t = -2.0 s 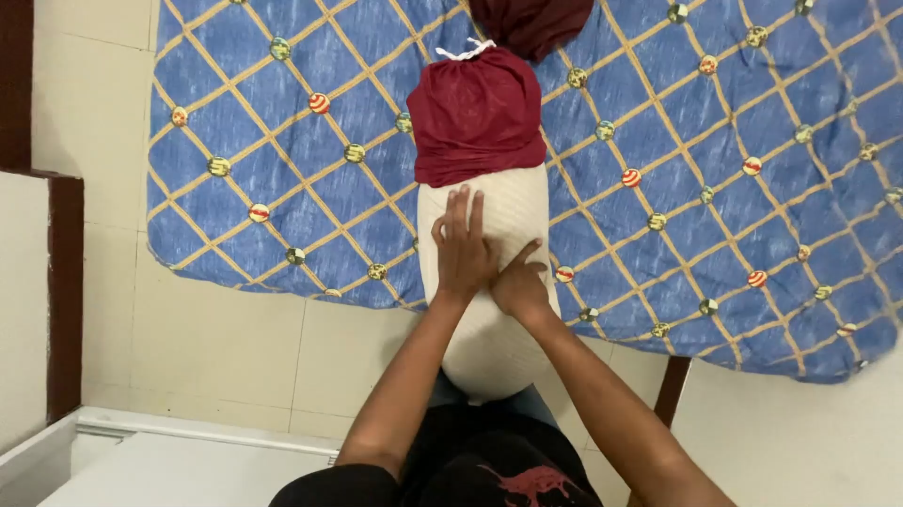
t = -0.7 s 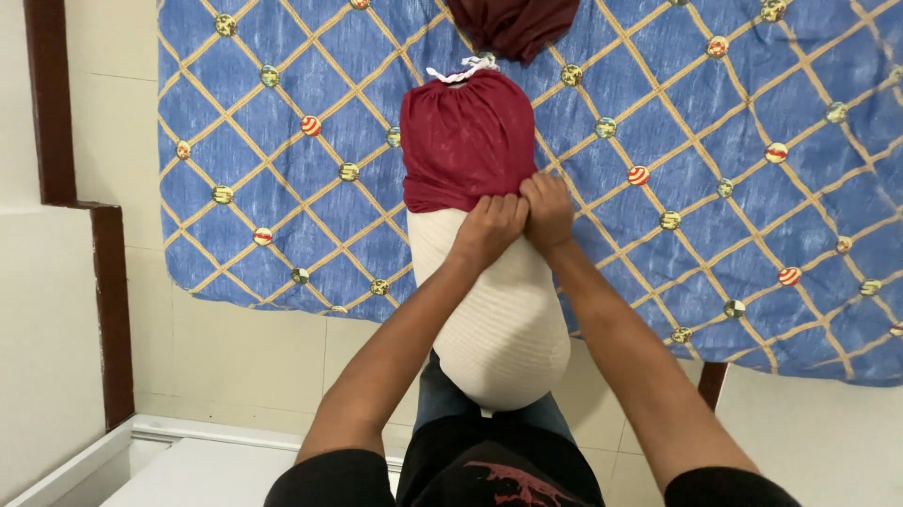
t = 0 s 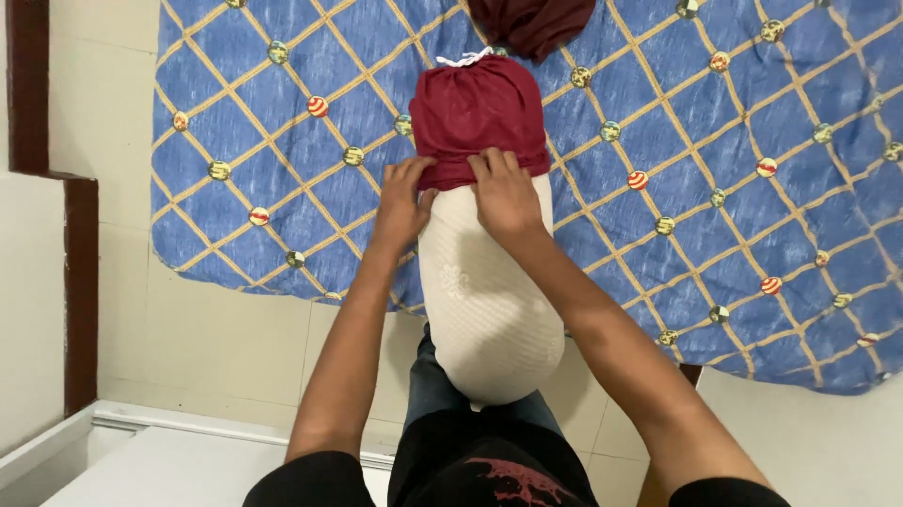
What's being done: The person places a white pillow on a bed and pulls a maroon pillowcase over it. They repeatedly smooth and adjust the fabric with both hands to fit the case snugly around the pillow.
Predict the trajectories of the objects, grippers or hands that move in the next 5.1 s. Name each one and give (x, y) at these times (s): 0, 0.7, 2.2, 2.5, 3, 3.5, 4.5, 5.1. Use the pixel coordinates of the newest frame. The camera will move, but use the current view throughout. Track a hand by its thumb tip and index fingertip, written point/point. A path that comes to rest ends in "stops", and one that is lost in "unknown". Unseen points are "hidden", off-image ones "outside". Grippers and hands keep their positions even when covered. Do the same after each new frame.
white bolster pillow: (484, 253) (482, 251) (495, 241) stops
maroon pillowcase with white drawstring: (480, 120) (477, 123) (486, 123) (495, 118) (492, 121) (489, 137) (507, 134) (499, 134)
left hand: (436, 189)/(438, 159) (451, 193)/(453, 172) (461, 210)/(468, 197) (493, 189)/(487, 170) (505, 148)/(480, 134) (508, 150)/(482, 135) (525, 153)/(494, 137) (547, 201)/(538, 184)
right hand: (476, 186)/(472, 162) (482, 192)/(473, 156) (538, 180)/(543, 158) (533, 183)/(532, 169) (500, 176)/(497, 190) (513, 223)/(498, 226) (541, 215)/(535, 196) (549, 181)/(546, 161)

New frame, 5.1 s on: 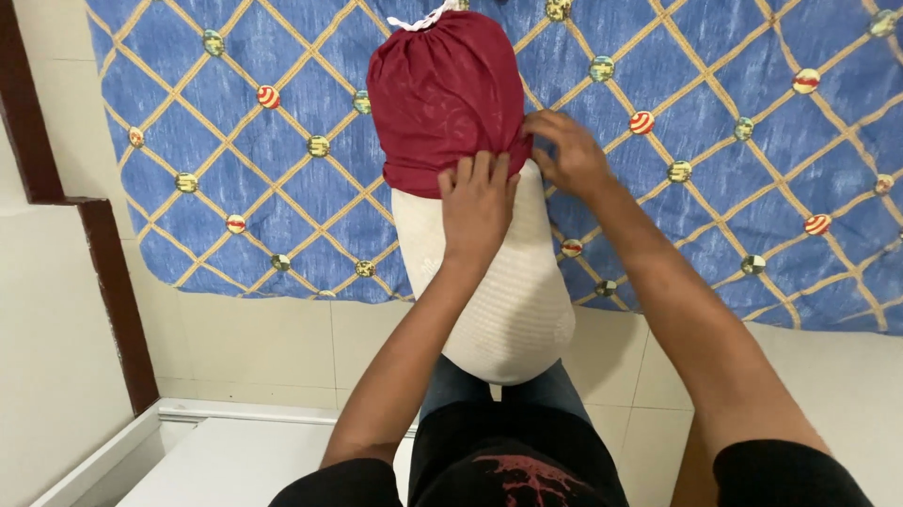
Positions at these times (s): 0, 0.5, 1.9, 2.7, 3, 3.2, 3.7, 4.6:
maroon pillowcase with white drawstring: (449, 104) (447, 105) (456, 123) (444, 133) stops
left hand: (518, 175)/(505, 157) (499, 169)/(496, 165) (418, 202)/(418, 198) (431, 221)/(426, 206) (426, 174)/(429, 179) (422, 181)/(414, 177) (473, 219)/(469, 194) (446, 176)/(468, 183)
right hand: (523, 147)/(516, 126) (523, 165)/(514, 153) (487, 213)/(487, 190) (487, 195)/(485, 177) (482, 211)/(488, 166) (481, 175)/(477, 178) (473, 183)/(483, 187) (431, 146)/(414, 107)

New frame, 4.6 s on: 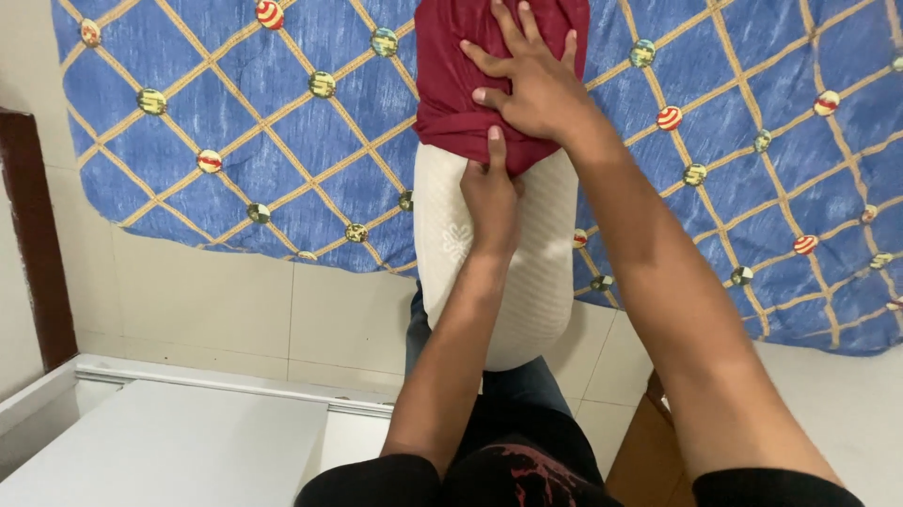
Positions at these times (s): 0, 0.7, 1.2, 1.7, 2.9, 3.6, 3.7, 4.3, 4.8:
white bolster pillow: (497, 190) (496, 187) (499, 188) (498, 187) (593, 214) (605, 237) (607, 234) (646, 232) (635, 238)
maroon pillowcase with white drawstring: (497, 77) (497, 80) (499, 78) (498, 81) (643, 118) (673, 157) (677, 152) (717, 171) (711, 189)
left hand: (492, 131)/(512, 143) (519, 206)/(528, 198) (519, 133)/(516, 144) (511, 167)/(509, 166) (568, 171)/(574, 168) (655, 255)/(631, 204) (660, 283)/(644, 223) (697, 270)/(711, 235) (667, 271)/(679, 235)
right hand: (475, 95)/(461, 46) (486, 73)/(473, 45) (494, 71)/(478, 47) (492, 67)/(475, 40) (639, 194)/(646, 183) (661, 189)/(659, 202) (670, 179)/(674, 198) (712, 226)/(735, 215) (707, 238)/(690, 242)

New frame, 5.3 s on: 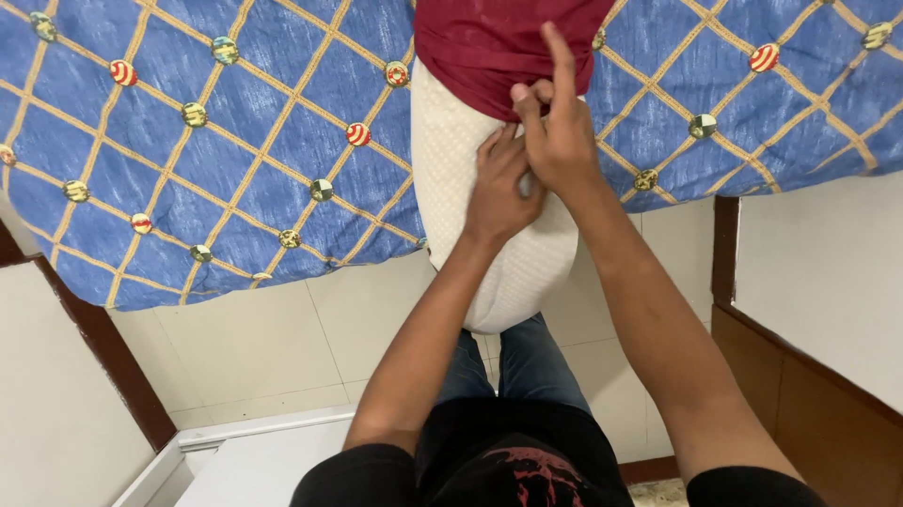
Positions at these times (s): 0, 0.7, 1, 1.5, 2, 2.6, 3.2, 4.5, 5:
white bolster pillow: (497, 144) (515, 134) (534, 120) (533, 119) (474, 128) (466, 136) (476, 137) (427, 110) (454, 95)
maroon pillowcase with white drawstring: (505, 48) (537, 43) (579, 31) (548, 16) (458, 21) (453, 34) (476, 47) hidden outside
left hand: (536, 172)/(546, 144) (492, 67)/(478, 42) (525, 48)/outside (458, 89)/(460, 99) (427, 105)/(407, 126) (501, 134)/(466, 99) (534, 145)/(501, 102) (472, 111)/(386, 70) (520, 116)/(471, 58)
right hand: (519, 87)/(547, 29) (553, 99)/(574, 56) (550, 71)/(553, 48) (531, 110)/(546, 88) (494, 112)/(500, 67) (494, 81)/(489, 88) (469, 100)/(473, 83) unknown

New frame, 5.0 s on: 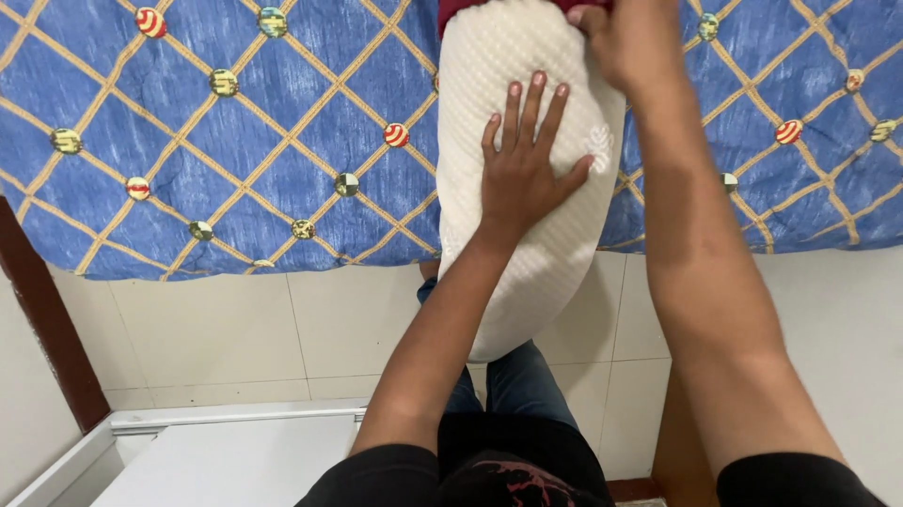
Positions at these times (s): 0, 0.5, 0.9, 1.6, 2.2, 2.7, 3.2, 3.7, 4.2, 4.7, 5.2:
white bolster pillow: (529, 120) (525, 123) (525, 129) (552, 134) (563, 148) (559, 151) (564, 162) (572, 164) (574, 154) (583, 141) (598, 143)
maroon pillowcase with white drawstring: (564, 4) (572, 13) (533, 32) (570, 7) (566, 21) outside outside outside outside outside outside
left hand: (591, 152)/(561, 89) (592, 148)/(563, 88) (580, 142)/(549, 91) (581, 149)/(593, 135) (557, 176)/(481, 140) (593, 154)/(575, 91) (615, 154)/(595, 94) (628, 153)/(616, 104) (549, 149)/(542, 124) (586, 160)/(584, 155) (510, 115)/(505, 77)
right hand: (574, 8)/(589, 5) (586, 23)/(597, 25) (568, 98)/(560, 97) (588, 5)/(603, 7) (629, 34)/(624, 44) (558, 55)/(575, 33) (554, 66)/(567, 52) (558, 137)/(557, 137) (510, 83)/(532, 68) (529, 72)/(548, 56) (564, 66)/(574, 66)

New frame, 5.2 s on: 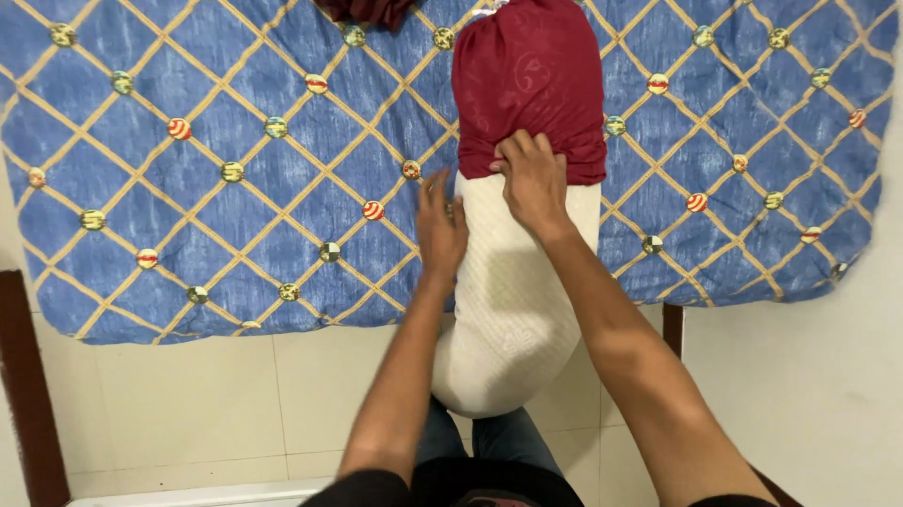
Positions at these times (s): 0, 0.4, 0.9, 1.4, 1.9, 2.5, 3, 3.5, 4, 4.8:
white bolster pillow: (525, 214) (528, 219) (491, 228) (461, 217) (466, 214) (472, 213) (475, 216) (472, 220) (466, 223) (496, 214)
maroon pillowcase with white drawstring: (531, 90) (530, 101) (464, 114) (432, 106) (444, 106) (451, 107) (453, 119) (452, 122) (450, 124) (488, 109)
left hand: (456, 194)/(450, 167) (456, 202)/(487, 211) (463, 284)/(448, 276) (508, 235)/(452, 204) (520, 223)/(478, 187) (508, 217)/(493, 188) (501, 220)/(487, 199) (473, 259)/(433, 236) (444, 234)/(400, 229) (512, 256)/(493, 228)
right hand: (490, 159)/(499, 159) (505, 176)/(510, 180) (529, 144)/(526, 152) (478, 147)/(480, 155) (468, 147)/(468, 134) (492, 165)/(494, 170) (489, 205)/(494, 201) (507, 194)/(509, 189) (507, 196)/(510, 193) (550, 193)/(543, 186)

